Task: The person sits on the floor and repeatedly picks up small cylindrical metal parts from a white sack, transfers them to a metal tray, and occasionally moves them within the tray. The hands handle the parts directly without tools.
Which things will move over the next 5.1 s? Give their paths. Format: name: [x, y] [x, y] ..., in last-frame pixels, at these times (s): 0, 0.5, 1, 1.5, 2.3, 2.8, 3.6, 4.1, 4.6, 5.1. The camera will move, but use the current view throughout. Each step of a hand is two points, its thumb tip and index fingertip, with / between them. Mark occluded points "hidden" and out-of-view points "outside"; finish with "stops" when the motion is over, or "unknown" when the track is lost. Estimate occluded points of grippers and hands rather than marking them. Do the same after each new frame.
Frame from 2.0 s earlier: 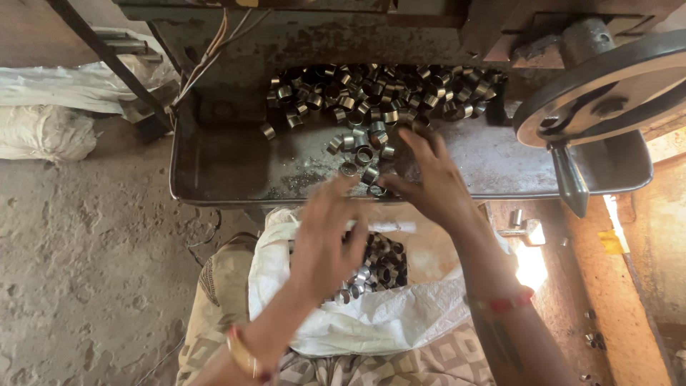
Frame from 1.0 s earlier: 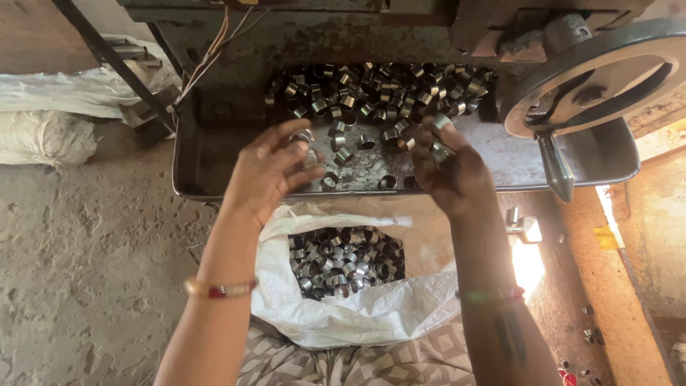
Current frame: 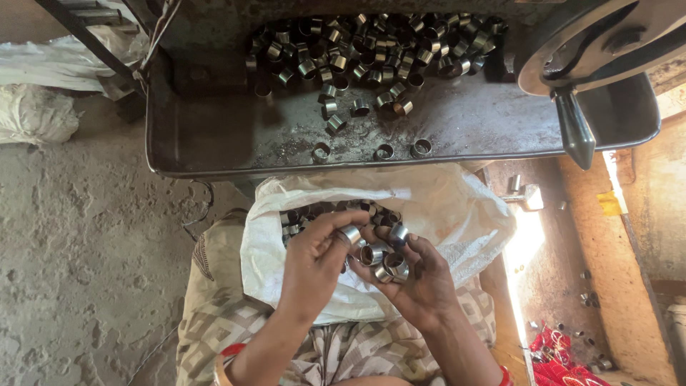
handful of metal rings: [386, 255] [386, 225] hidden hidden hidden hidden hidden hidden hidden hidden
shiny metal ring: [421, 148] [421, 148] [421, 148] [421, 148] [421, 148] [421, 148] [421, 148] [439, 145] [437, 146] hidden
handful of metal rings: hidden hidden hidden hidden [397, 192] [400, 220] [414, 275] [427, 277] [418, 255] [402, 255]
left hand: [352, 236]/[364, 217] [369, 244]/[382, 211] [383, 184]/[382, 166] [364, 125]/[366, 94] [351, 199]/[373, 202] [368, 241]/[371, 221] [382, 135]/[351, 129] [449, 148]/[425, 145] [453, 155]/[438, 147] [371, 211]/[393, 231]
right hand: [413, 235]/[383, 232] [408, 215]/[385, 208] [433, 116]/[437, 106] [378, 100]/[386, 76] [399, 187]/[391, 179] [394, 217]/[383, 212] [406, 262]/[392, 252] [433, 244]/[407, 251] [439, 226]/[396, 232] [429, 230]/[386, 232]

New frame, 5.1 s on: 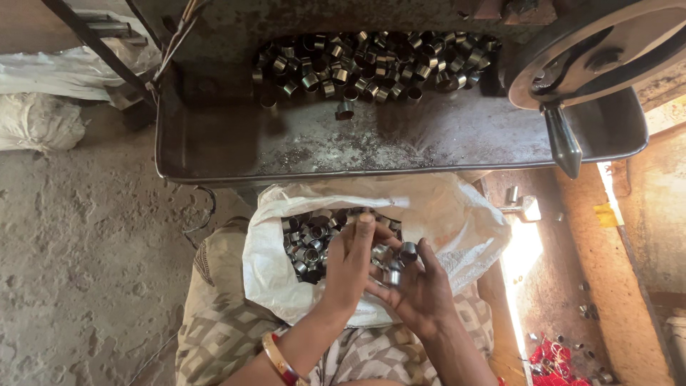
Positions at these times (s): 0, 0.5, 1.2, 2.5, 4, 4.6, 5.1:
pile of metal rings: [375, 66] [375, 66] [378, 69] [393, 77] stops
handful of metal rings: hidden hidden hidden [296, 157] [296, 157] [312, 169] [328, 181]
left hand: [366, 219]/[388, 239] [353, 217]/[377, 239] [344, 114]/[318, 67] [325, 182]/[364, 191] [341, 246]/[346, 232] [346, 178]/[338, 154] [298, 161]/[327, 148]
right hand: [423, 239]/[381, 241] [420, 234]/[383, 237] [417, 154]/[428, 147] [405, 150]/[403, 151] [434, 133]/[445, 136] [433, 130]/[445, 144] [441, 126]/[451, 136]

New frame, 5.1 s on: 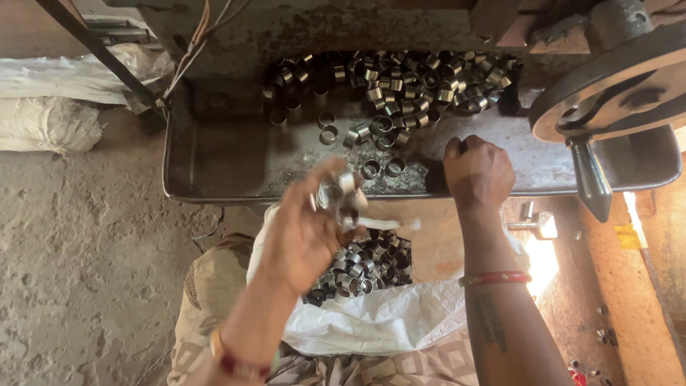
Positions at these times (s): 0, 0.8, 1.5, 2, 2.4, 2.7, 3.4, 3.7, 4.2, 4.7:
pile of metal rings: [413, 90] [413, 90] [427, 100] [415, 136] [395, 146] [405, 166] [406, 177] [392, 159] [385, 125] [373, 142]
left hand: [309, 180]/[339, 165] [375, 246]/[380, 231] [421, 49]/[409, 41] [416, 136]/[409, 129] [423, 74]/[414, 66] [452, 57]/[449, 59] [457, 62]/[449, 63] [451, 72]/[441, 76] [411, 89]/[396, 69] [360, 68]/[354, 74]
right hand: [456, 140]/[465, 149] [456, 142]/[465, 153] [460, 133]/[479, 117] [461, 138]/[480, 125] [433, 137]/[479, 103] [445, 96]/[462, 68] [463, 98]/[478, 87] [424, 101]/[441, 83] [428, 101]/[440, 80] [439, 110]/[451, 96]

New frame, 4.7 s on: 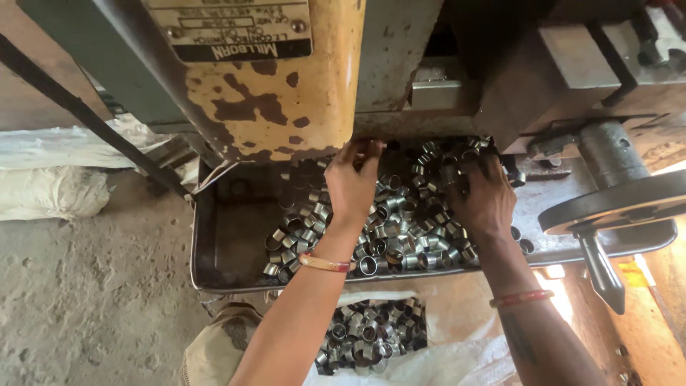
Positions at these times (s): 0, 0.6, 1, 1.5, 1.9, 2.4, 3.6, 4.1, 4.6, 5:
handful of metal rings: hidden [337, 190] [358, 296] [351, 331] hidden hidden hidden hidden hidden hidden
large handful of metal rings: hidden [486, 181] [493, 290] outside [452, 366] [427, 358] [427, 330] [431, 328] [429, 332] [406, 313]
left hand: [377, 144]/[369, 145] [305, 165]/[325, 165] [326, 266]/[346, 260] [353, 327]/[358, 315] [349, 346]/[362, 334] outside/[402, 342] [365, 347]/[381, 322] [352, 341]/[353, 310] [349, 341]/[358, 323] [401, 357]/[386, 321]
right hand: [450, 178]/[461, 164] [493, 175]/[493, 160] [520, 264]/[497, 263] [516, 369]/[495, 375] [470, 348]/[446, 339] [438, 345]/[414, 338] [432, 312]/[413, 307] [440, 313]/[419, 302] [441, 314]/[410, 292] [413, 319]/[382, 304]

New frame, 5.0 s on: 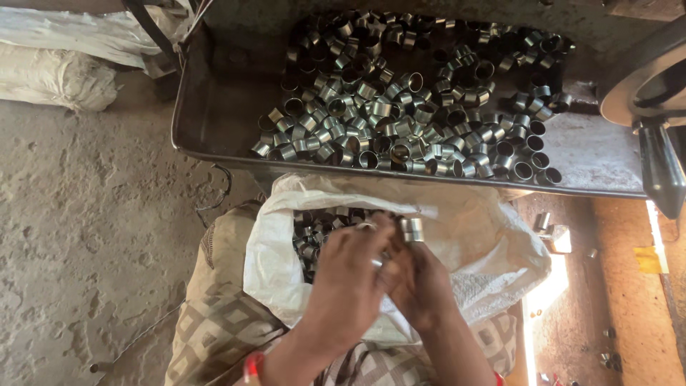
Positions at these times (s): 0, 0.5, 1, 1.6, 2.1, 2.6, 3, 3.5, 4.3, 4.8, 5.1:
large handful of metal rings: [405, 236] [399, 252] [391, 268] [394, 266] [411, 259] [415, 264] [426, 262] [406, 269] hidden hidden hidden
handful of metal rings: hidden [277, 134] [267, 114] [258, 96] [348, 239] [357, 251] [356, 245] [369, 264] hidden hidden hidden
left hand: [392, 259]/[382, 224] [396, 245]/[396, 214] [314, 153]/[281, 95] [269, 61]/[262, 59] [323, 199]/[353, 192] [349, 232]/[365, 216] [346, 236]/[358, 220] [389, 275]/[386, 242] [376, 251]/[372, 224] [318, 158]/[308, 99] [331, 160]/[325, 96]
right hand: [412, 242]/[381, 224] [405, 236]/[388, 230] [395, 251]/[376, 243] [400, 252]/[377, 244] [421, 244]/[396, 237] [427, 256]/[397, 242] [438, 253]/[409, 235] [418, 259]/[394, 236] [451, 260]/[453, 224] [507, 176]/[519, 130] [514, 154]/[533, 141]

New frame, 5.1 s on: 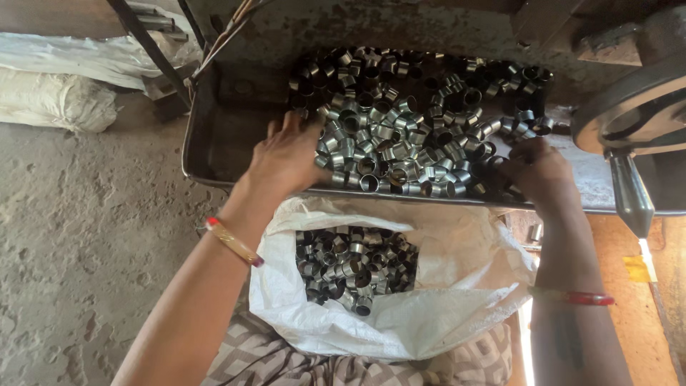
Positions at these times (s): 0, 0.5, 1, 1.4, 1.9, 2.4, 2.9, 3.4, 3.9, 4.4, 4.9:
handful of metal rings: hidden [307, 124] [372, 279] [372, 282] hidden hidden hidden hidden hidden hidden hidden
handful of metal rings: hidden [503, 207] [410, 273] [417, 283] [398, 290] [383, 298] [385, 292] [409, 283] [436, 301] hidden hidden
handful of metal rings: hidden hidden hidden hidden hidden hidden [344, 156] [371, 274] [362, 262] hidden hidden
left hand: [330, 179]/[324, 119] [316, 124]/[316, 98] [364, 269]/[390, 246] [379, 285]/[384, 266] [385, 295]/[381, 266] [378, 183]/[359, 146] [342, 146]/[342, 138] [346, 248]/[378, 245] [355, 262]/[369, 248] [368, 176]/[364, 148] [364, 163]/[363, 122]
right hand: [504, 168]/[522, 156] [529, 179]/[495, 174] [435, 256]/[405, 237] [423, 260]/[406, 249] [423, 264]/[390, 257] [427, 262]/[373, 260] [412, 269]/[375, 259] [418, 270]/[400, 252] [440, 263]/[423, 243] [483, 185]/[500, 163] [489, 166]/[498, 142]

